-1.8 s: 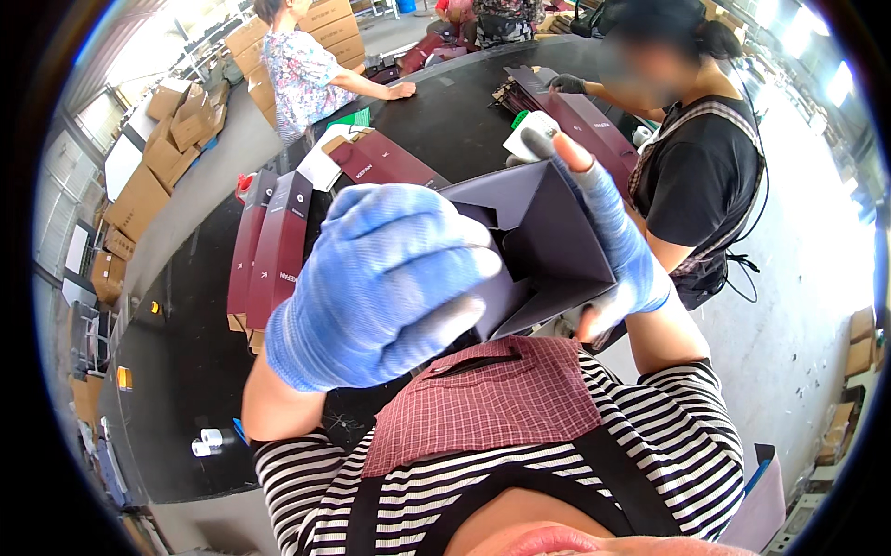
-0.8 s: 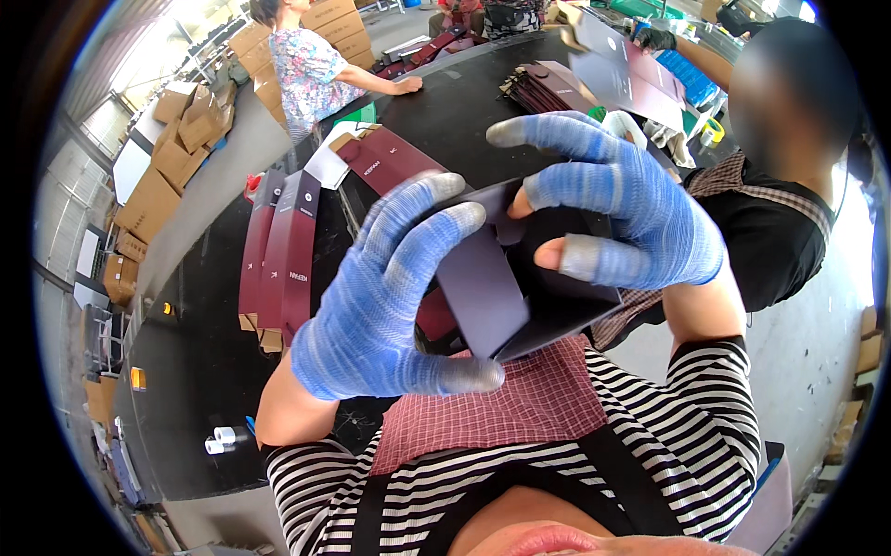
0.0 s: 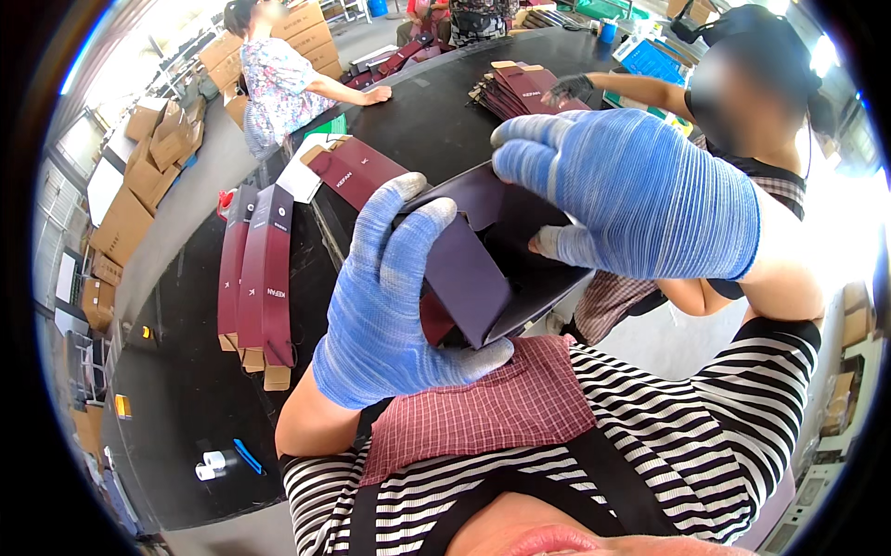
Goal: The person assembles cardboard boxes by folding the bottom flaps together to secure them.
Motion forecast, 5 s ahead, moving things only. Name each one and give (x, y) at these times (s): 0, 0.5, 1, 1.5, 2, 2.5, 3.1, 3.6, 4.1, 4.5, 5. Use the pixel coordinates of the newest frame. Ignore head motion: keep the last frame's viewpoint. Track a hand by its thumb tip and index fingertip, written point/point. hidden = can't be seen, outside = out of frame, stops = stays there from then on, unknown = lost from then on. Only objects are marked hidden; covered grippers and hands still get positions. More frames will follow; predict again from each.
maroon and purple cardboard box: (490, 261) (496, 252) (512, 245) (485, 237) (501, 243) (516, 225) (480, 247) (490, 215) (470, 238) (473, 236) (490, 239)
left hand: (500, 347)/(455, 201) (524, 323)/(462, 191) (541, 294)/(479, 174) (508, 306)/(452, 187) (486, 347)/(451, 260) (545, 322)/(462, 270) (464, 293)/(457, 232) (492, 246)/(485, 197) (458, 267)/(453, 237) (478, 306)/(471, 265) (486, 318)/(471, 242)
right hand: (542, 239)/(508, 162) (530, 225)/(501, 115) (530, 189)/(496, 103) (543, 190)/(485, 133) (588, 162)/(535, 91) (600, 159)/(546, 97) (563, 171)/(528, 127) (546, 168)/(526, 123) (547, 169)/(530, 122) (534, 183)/(496, 76) (531, 194)/(466, 117)

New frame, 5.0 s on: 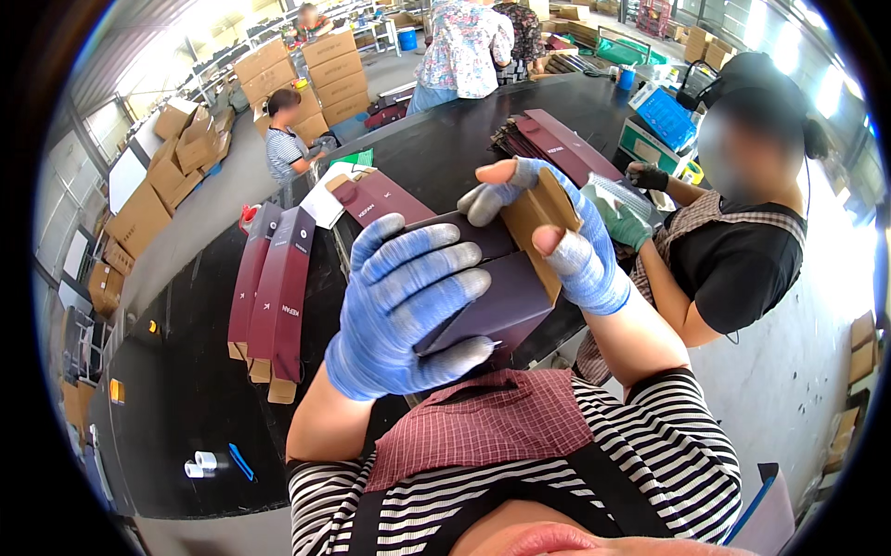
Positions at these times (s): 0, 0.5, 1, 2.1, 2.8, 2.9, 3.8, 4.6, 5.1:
maroon and purple cardboard box: (498, 275) (506, 275) (490, 301) (489, 293) (484, 299) (484, 300) (487, 309) (502, 314) (491, 316)
left hand: (490, 345)/(482, 277) (503, 340)/(492, 280) (506, 353)/(491, 294) (525, 354)/(497, 301) (515, 367)/(480, 312) (515, 368)/(481, 313) (512, 381)/(476, 321) (529, 382)/(425, 260) (514, 385)/(414, 258)
right hand: (535, 237)/(485, 168) (601, 159)/(514, 176) (491, 248)/(480, 230) (506, 268)/(499, 240) (500, 262)/(489, 244) (500, 267)/(489, 247) (497, 285)/(482, 242) (519, 302)/(498, 244) (534, 332)/(509, 214)

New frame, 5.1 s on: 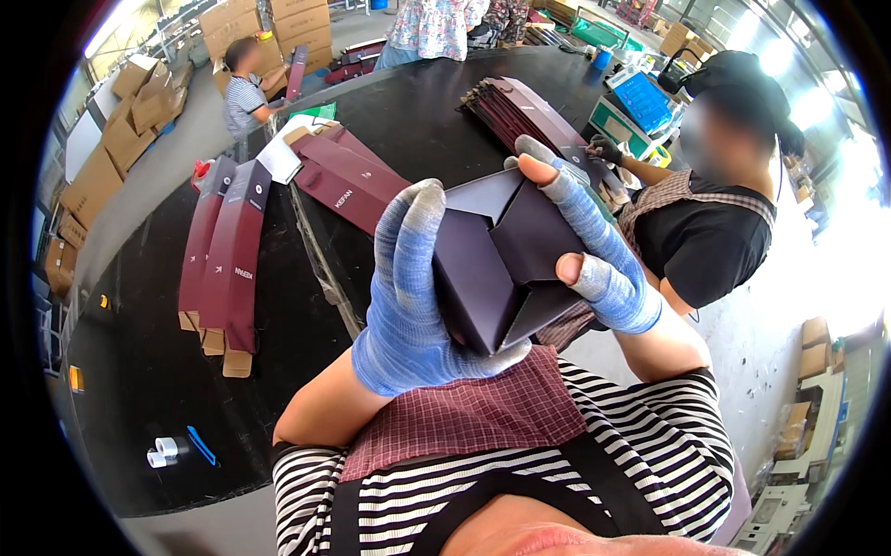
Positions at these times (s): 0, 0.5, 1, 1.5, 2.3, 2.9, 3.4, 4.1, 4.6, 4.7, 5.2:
maroon and purple cardboard box: (508, 261) (491, 251) (484, 245) (499, 256) (476, 239) (468, 245) (493, 224) (482, 218) (470, 195) (502, 169) (291, 192)
left hand: (517, 341)/(429, 192) (504, 333)/(381, 179) (501, 343)/(385, 173) (496, 342)/(488, 232) (493, 344)/(458, 199) (479, 353)/(463, 165) (463, 341)/(384, 154) (486, 308)/(377, 172) (463, 293)/(383, 186) (461, 297)/(391, 194) (301, 285)/(220, 231)
right hand: (567, 277)/(526, 158) (504, 346)/(520, 153) unknown

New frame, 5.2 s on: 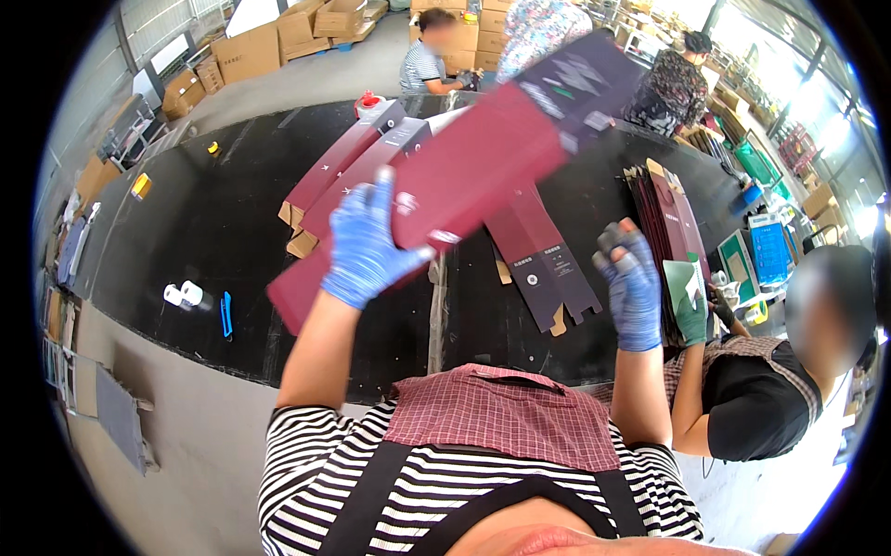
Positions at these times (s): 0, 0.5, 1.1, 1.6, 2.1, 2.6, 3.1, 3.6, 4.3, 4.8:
maroon and purple cardboard box: (459, 174) (385, 137) (422, 136) (390, 150) stops
maroon and purple cardboard box: (532, 243) (532, 243) (519, 221) (533, 239) (604, 226) (521, 186) (546, 219) (567, 243) (640, 318) (635, 323)
left hand: (425, 254)/(382, 169) (361, 163)/(345, 126) (378, 235)/(376, 205) (525, 285)/(556, 256) (609, 271)/(608, 245) (507, 237)/(510, 200) (538, 258)/(495, 181) (532, 171)/(555, 106) (623, 301)/(624, 152) (613, 362)/(602, 184)
right hand: (625, 253)/(624, 226) (577, 321)/(577, 315) (562, 323)/(587, 296) (583, 331)/(591, 321) (677, 294)/(688, 244) (599, 218)/(617, 167) (550, 295)/(568, 209) (613, 315)/(580, 223) (648, 423)/(753, 273) (686, 390)/(703, 274)

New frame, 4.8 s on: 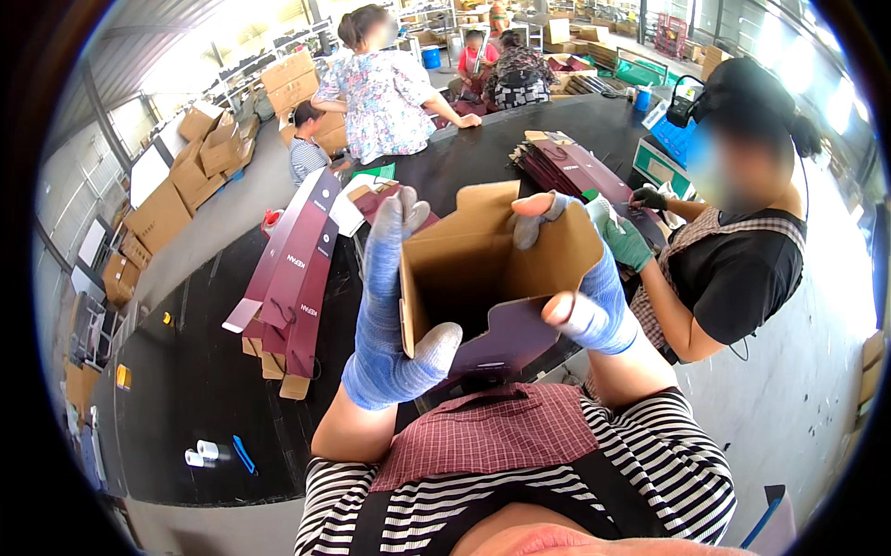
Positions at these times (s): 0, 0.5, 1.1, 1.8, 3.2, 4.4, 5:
left hand: (462, 328)/(382, 200) (450, 373)/(449, 241) (467, 375)/(453, 253) (482, 364)/(439, 236) (473, 346)/(466, 288) (479, 348)/(483, 272) (520, 355)/(503, 274)
right hand: (545, 315)/(519, 207) (533, 271)/(514, 213) (515, 331)/(509, 228) (529, 302)/(524, 210) (532, 285)/(504, 209) (524, 290)/(491, 251) (549, 287)/(525, 256)

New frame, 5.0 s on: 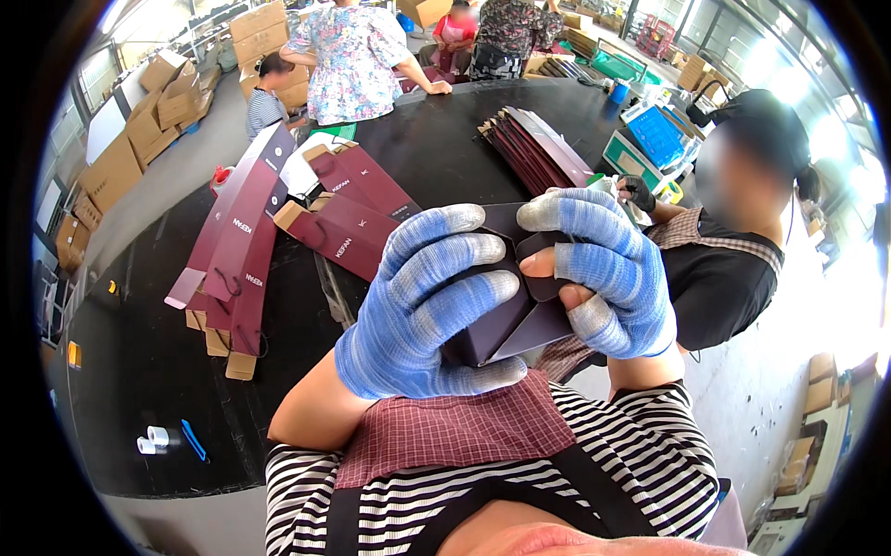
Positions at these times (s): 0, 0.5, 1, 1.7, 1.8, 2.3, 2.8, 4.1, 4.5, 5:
maroon and purple cardboard box: (512, 289) (511, 294) (495, 289) (469, 272) (444, 254) (528, 219) (289, 203) (225, 217) stops
maroon and purple cardboard box: (345, 236) (345, 236) (345, 236) (345, 236) (345, 236) (345, 236) (345, 236) (364, 235) (374, 228) (424, 132)
left hand: (517, 368)/(518, 282) (518, 377)/(522, 299) (504, 383)/(487, 287) (486, 356)/(459, 256) (478, 331)/(406, 221) (454, 349)/(404, 268) (286, 285)/(226, 234) (190, 278)/(186, 261) (383, 297)/(381, 249) (364, 166)/(357, 148)
right hand: (563, 299)/(540, 260) (559, 309)/(529, 261) (552, 344)/(528, 260) (507, 337)/(511, 237) (477, 330)/(493, 215) (597, 249)/(569, 205) (494, 248)/(487, 232) (479, 296)/(494, 264) (476, 283)/(479, 266) (684, 203)/(701, 159)

